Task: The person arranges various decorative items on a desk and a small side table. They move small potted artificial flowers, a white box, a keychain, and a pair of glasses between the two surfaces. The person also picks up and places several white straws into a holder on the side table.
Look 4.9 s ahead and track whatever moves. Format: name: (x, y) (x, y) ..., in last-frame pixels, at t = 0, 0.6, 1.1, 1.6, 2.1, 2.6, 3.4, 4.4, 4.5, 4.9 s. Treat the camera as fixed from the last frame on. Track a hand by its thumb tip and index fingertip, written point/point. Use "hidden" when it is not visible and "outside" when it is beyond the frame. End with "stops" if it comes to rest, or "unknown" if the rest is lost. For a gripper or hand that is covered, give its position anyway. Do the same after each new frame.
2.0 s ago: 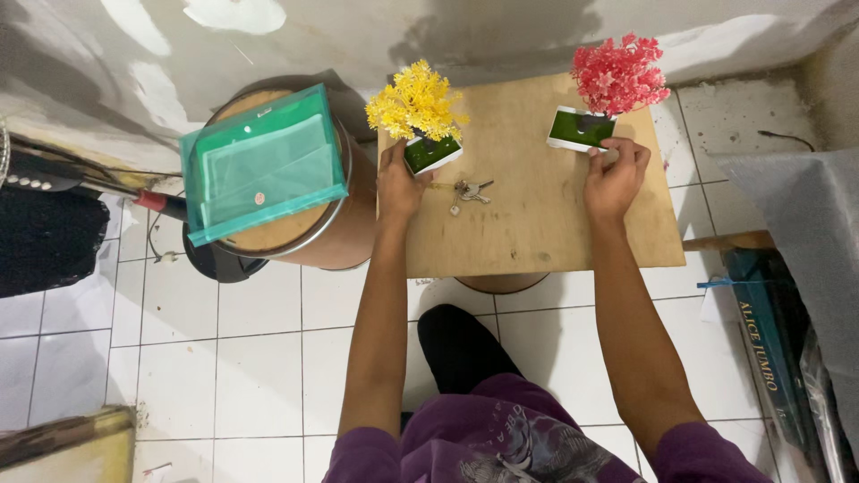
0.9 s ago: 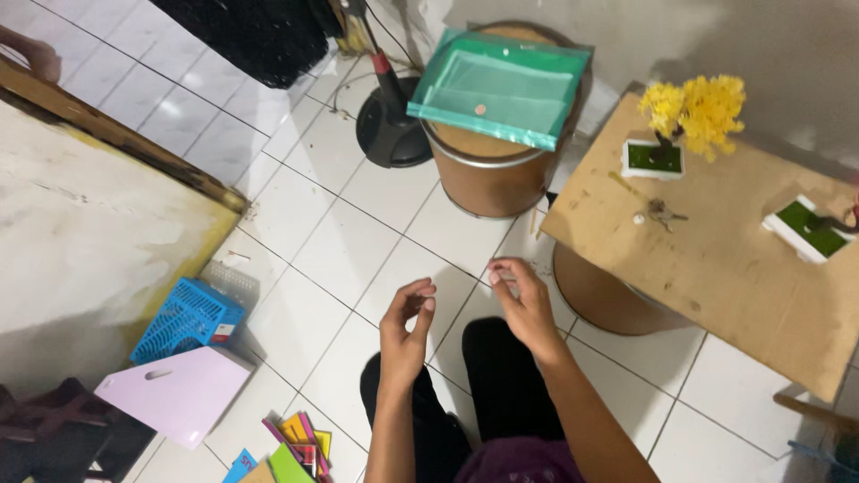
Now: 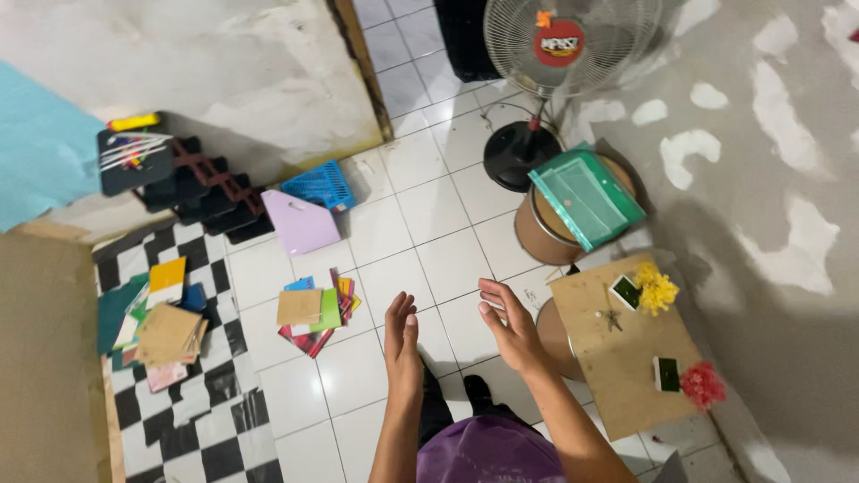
left hand: (410, 314)/(404, 293) (286, 406)/(277, 383) outside outside outside outside outside outside outside outside
right hand: (481, 304)/(481, 283) (343, 379)/(340, 364) outside/(217, 466) outside outside outside outside outside outside outside

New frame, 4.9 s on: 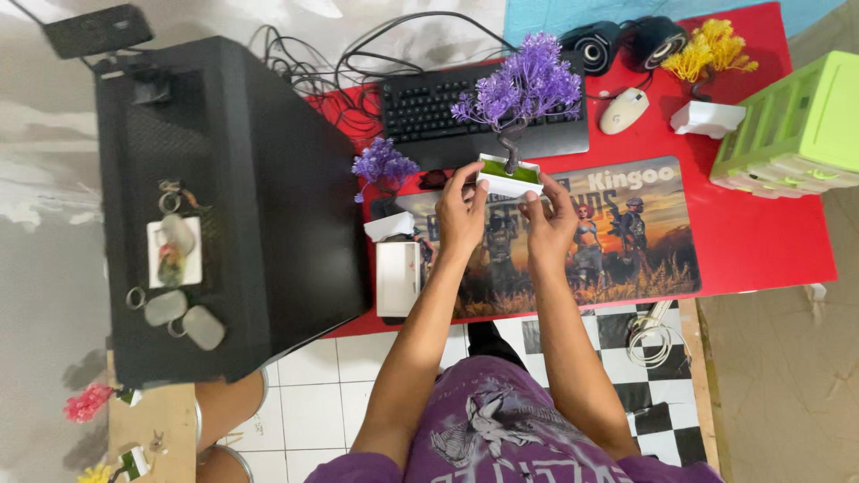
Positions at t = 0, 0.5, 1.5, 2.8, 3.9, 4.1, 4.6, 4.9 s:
large purple artificial tree in white pot: (514, 127) (319, 237) outside (2, 443) (17, 436) (25, 418) stops
left hand: (485, 182)/(479, 164) (250, 405)/(213, 389) outside outside outside outside outside outside
right hand: (532, 196)/(542, 178) (354, 357)/(364, 325) outside outside outside outside (119, 481)/(122, 478) outside

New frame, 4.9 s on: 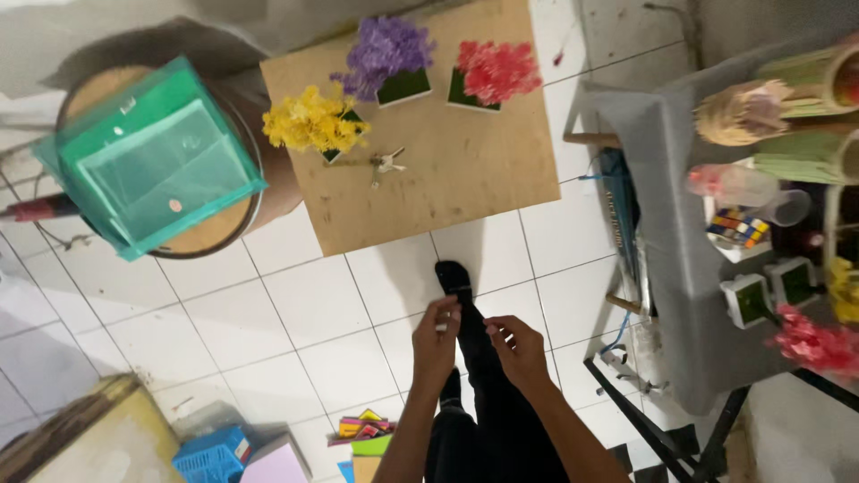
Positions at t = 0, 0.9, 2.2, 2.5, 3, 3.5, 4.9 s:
shallow white box: outside outside outside outside outside outside (673, 255)
left hand: (457, 313)/(456, 300) outside outside/(844, 481) outside/(837, 478) outside outside (591, 281)/(571, 257)
right hand: (490, 328)/(487, 322) outside outside outside outside outside (733, 261)/(733, 238)

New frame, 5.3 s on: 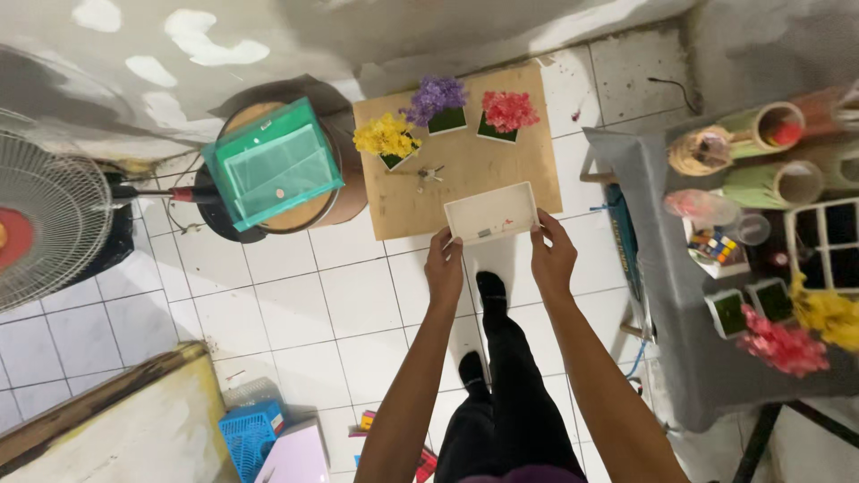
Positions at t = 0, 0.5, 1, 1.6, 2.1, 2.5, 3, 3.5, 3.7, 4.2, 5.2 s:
shallow white box: (491, 213) (434, 113) (432, 84) (431, 72) (428, 68) (418, 54) (418, 54) (418, 54) (428, 75) (424, 117) (424, 117)
bunch of keys on keychain: (429, 176) (429, 176) (429, 176) (400, 105) (396, 123) (411, 141) (446, 92) (423, 107) stops
left hand: (458, 238)/(452, 227) (412, 152)/(406, 141) (414, 117)/(407, 101) (394, 112)/(392, 93) (388, 122)/(385, 115) (404, 116)/(400, 110) (432, 80)/(428, 70) (408, 105)/(411, 90) (404, 104)/(409, 96) (414, 129)/(409, 114) (555, 301)/(562, 282)
right hand: (534, 226)/(539, 211) (478, 134)/(478, 118) (471, 107)/(475, 97) (468, 103)/(474, 85) (465, 99)/(471, 81) (434, 113)/(437, 95) (442, 79)/(437, 67) (461, 80)/(463, 60) (462, 89)/(464, 75) (467, 122)/(467, 116) (611, 301)/(606, 288)

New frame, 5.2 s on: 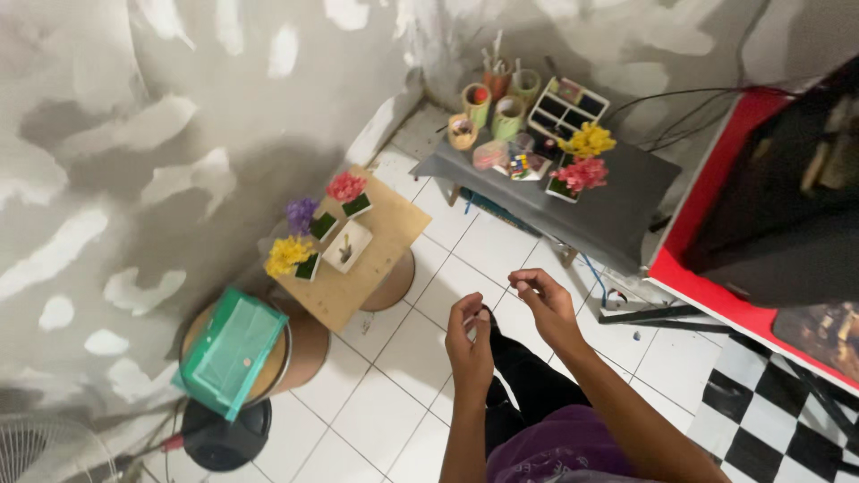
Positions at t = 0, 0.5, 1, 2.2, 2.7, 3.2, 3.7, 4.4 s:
small purple artificial tree in white pot: hidden hidden (767, 230) (767, 230) (767, 230) (778, 244) (789, 249) outside
left hand: (483, 309)/(480, 296) (594, 360)/(594, 350) outside/(777, 472) outside outside (791, 286)/(760, 260) (804, 279)/(788, 270) outside
right hand: (520, 283)/(512, 278) (688, 378)/(674, 365) outside outside outside (838, 294)/(829, 290) (828, 281)/(820, 280) outside

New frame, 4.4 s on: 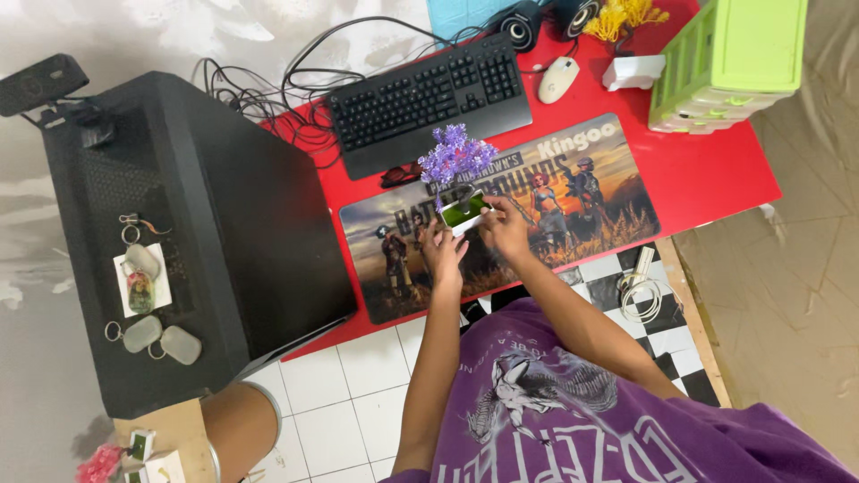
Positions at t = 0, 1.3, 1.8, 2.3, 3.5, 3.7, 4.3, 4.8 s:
small purple artificial tree in white pot: (459, 181) (583, 173) (580, 169) (589, 172) (565, 223) (575, 219) (574, 185) (636, 178)
yellow artificial tree in white pot: (628, 40) (628, 40) (628, 40) (643, 91) (649, 192) (646, 188) (736, 218) (748, 201)
left hand: (446, 229)/(436, 220) (568, 204)/(560, 196) (572, 202)/(562, 193) (577, 201)/(568, 192) (564, 195)/(551, 192) (577, 198)/(554, 174) (568, 200)/(562, 193) (645, 183)/(636, 168)
right hand: (484, 210)/(485, 199) (610, 173)/(613, 167) (642, 137)/(663, 105) (640, 139)/(659, 117) (657, 217)/(670, 200) (658, 213)/(672, 197) (719, 226)/(767, 214) (737, 205)/(788, 200)

